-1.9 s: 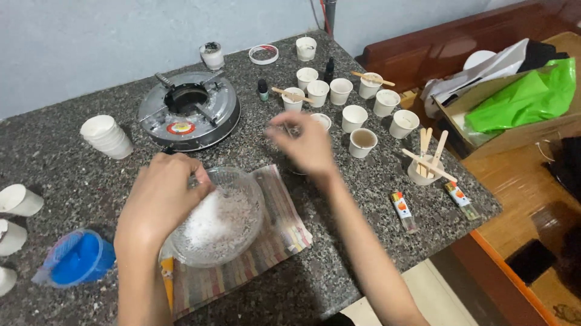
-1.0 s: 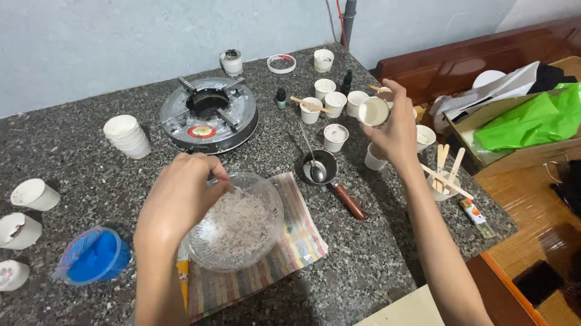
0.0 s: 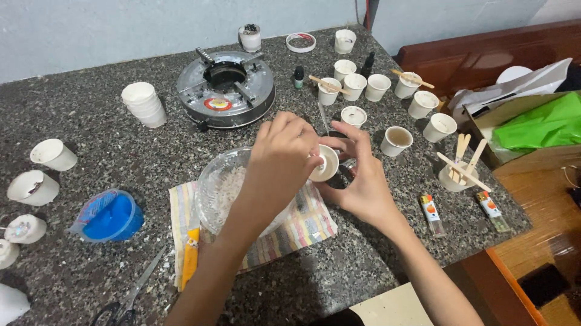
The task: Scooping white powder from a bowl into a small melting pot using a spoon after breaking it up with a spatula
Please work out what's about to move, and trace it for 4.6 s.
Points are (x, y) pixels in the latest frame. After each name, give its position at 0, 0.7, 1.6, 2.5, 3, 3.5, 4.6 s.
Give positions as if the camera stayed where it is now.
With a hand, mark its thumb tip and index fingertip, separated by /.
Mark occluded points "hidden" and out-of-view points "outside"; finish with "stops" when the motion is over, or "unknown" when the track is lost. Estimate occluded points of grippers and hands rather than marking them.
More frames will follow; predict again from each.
white paper cup: (325, 164) (326, 165) (365, 167) (406, 174) stops
small candle wick: (321, 164) (321, 168) (359, 170) (402, 177) stops
left hand: (321, 164)/(306, 156) (325, 163)/(308, 155) (322, 144)/(309, 142) (319, 146)/(307, 146) (318, 143)/(304, 145) (317, 145)/(303, 146) (320, 148)/(305, 148)
right hand: (314, 185)/(334, 125) (314, 184)/(334, 127) (358, 182)/(391, 133) (405, 150)/(411, 142) (400, 140)/(402, 138) (399, 131)/(405, 131) (399, 130)/(403, 129)

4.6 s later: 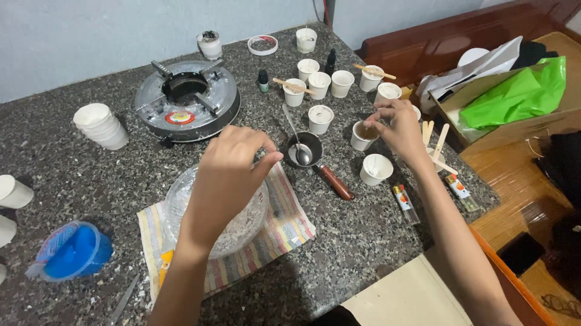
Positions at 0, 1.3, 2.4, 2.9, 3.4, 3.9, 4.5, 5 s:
left hand: (284, 154)/(269, 155) (284, 155)/(272, 155) (267, 210)/(269, 163) (263, 209)/(254, 177) (229, 160)/(215, 134) (201, 129)/(193, 107) (180, 189)/(173, 176) (100, 264)/(11, 211)
right hand: (367, 124)/(370, 122) (384, 107)/(379, 111) (272, 141)/(233, 170) (281, 128)/(239, 156) (382, 86)/(342, 98) (389, 101)/(362, 103) (307, 152)/(274, 160) (271, 154)/(241, 162)

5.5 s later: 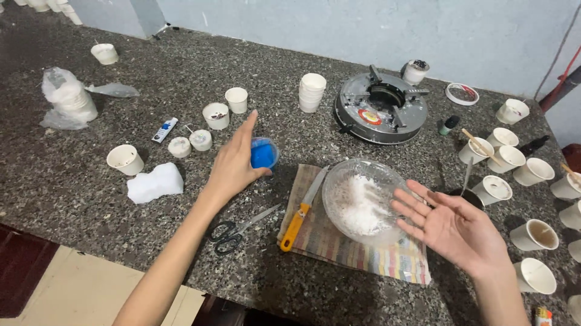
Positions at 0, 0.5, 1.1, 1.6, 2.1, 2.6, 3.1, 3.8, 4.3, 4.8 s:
clear bowl of white powder: (366, 202) (366, 202) (366, 202) (366, 202) (366, 202) (366, 202) (366, 202) (366, 202) (363, 184) (336, 131)
small melting pot with wooden handle: (468, 198) (468, 198) (468, 198) (468, 198) (468, 198) (468, 198) (468, 198) (468, 198) (441, 213) (379, 220)
left hand: (271, 175)/(254, 111) (324, 198)/(327, 147) (383, 164)/(427, 159) (385, 124)/(407, 75) (404, 127)/(415, 78) (398, 123)/(431, 85) (390, 104)/(395, 58) (327, 179)/(318, 181) (323, 182)/(318, 187) (291, 141)/(296, 150)
right hand: (437, 194)/(407, 184) (406, 211)/(400, 177) (386, 158)/(372, 126) (403, 132)/(410, 86) (403, 127)/(414, 83) (417, 133)/(420, 85) (485, 136)/(496, 119) (457, 230)/(472, 231) (444, 245)/(455, 248) (386, 250)/(389, 240)

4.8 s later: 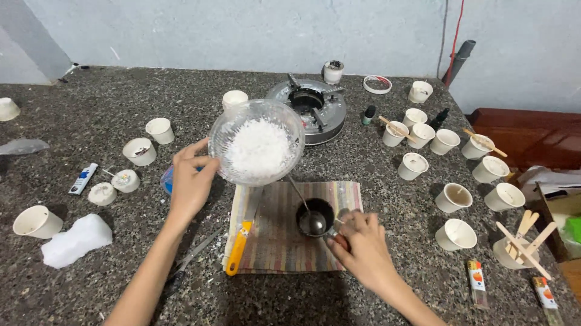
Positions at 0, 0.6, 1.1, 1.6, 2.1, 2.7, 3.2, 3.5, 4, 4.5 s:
clear bowl of white powder: (257, 143) (298, 145) (362, 160) (361, 151) (356, 158) (352, 160) (355, 160) (358, 165) (356, 174) (356, 174)
metal spoon: (304, 203) (304, 203) (304, 203) (298, 195) (299, 199) (306, 203) (302, 214) (303, 214) (298, 211) (285, 210)
left hand: (217, 161)/(225, 169) (253, 159)/(261, 167) (314, 154)/(312, 160) (287, 162)/(274, 175) (289, 180)/(283, 185) (299, 194)/(292, 198) (293, 212)/(285, 216) (293, 210)/(285, 214) (286, 204)/(276, 206) (270, 209)/(261, 210)
right hand: (333, 244)/(336, 233) (324, 243)/(331, 233) (408, 144)/(381, 153) (398, 155)/(379, 158) (393, 159)/(372, 169) (389, 160)/(370, 166) (392, 159)/(372, 165) (392, 161)/(379, 167) (392, 206)/(410, 206) (340, 242)/(347, 236)

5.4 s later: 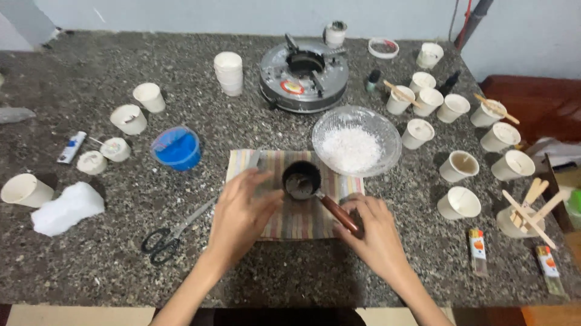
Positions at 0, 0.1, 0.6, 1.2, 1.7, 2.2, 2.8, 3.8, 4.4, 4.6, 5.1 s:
clear bowl of white powder: (356, 141) (356, 141) (356, 141) (358, 143) (357, 124) (358, 113) (353, 129) (353, 132) (375, 121) (373, 122) (368, 124)
metal spoon: (289, 187) (291, 187) (287, 182) (286, 186) (290, 134) (313, 99) (308, 126) (310, 135) (283, 173) (285, 180) (287, 179)
left hand: (279, 204)/(278, 194) (277, 201)/(275, 191) (275, 188)/(267, 186) (275, 184)/(267, 187) (256, 134)/(257, 146) (297, 94)/(283, 105) (288, 116)/(283, 131) (282, 128)/(286, 135) (252, 166)/(257, 174) (259, 178)/(262, 187) (261, 178)/(259, 191)
right hand: (337, 228)/(344, 211) (340, 221)/(345, 209) (407, 173)/(407, 172) (386, 152)/(372, 162) (378, 147)/(380, 138) (395, 122)/(376, 122) (394, 127)/(379, 125) (395, 130)/(384, 135) (411, 128)/(405, 134) (409, 128)/(403, 135) (403, 131)/(399, 135)

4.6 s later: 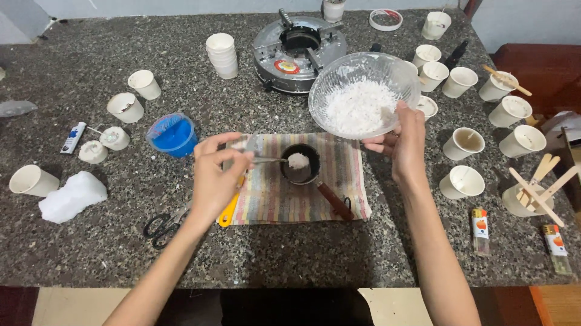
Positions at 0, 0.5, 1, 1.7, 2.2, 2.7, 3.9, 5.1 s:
clear bowl of white powder: (365, 96) (360, 98) (341, 116) (340, 119) (342, 116) (338, 112) (335, 113) (350, 104)
metal spoon: (275, 160) (276, 159) (297, 103) (326, 122) (311, 123) (290, 126) (280, 117) (263, 134)
left hand: (248, 159)/(251, 168) (249, 158)/(247, 172) (274, 109)/(272, 116) (307, 127)/(300, 133) (292, 127)/(286, 135) (267, 124)/(263, 136) (256, 116)/(259, 122) (230, 135)/(229, 149)
right hand: (403, 101)/(399, 108) (397, 104)/(395, 109) (391, 104)/(386, 98) (391, 101)/(384, 89) (393, 103)/(381, 96) (382, 107)/(383, 102) (379, 109)/(375, 111) (395, 101)/(391, 105)

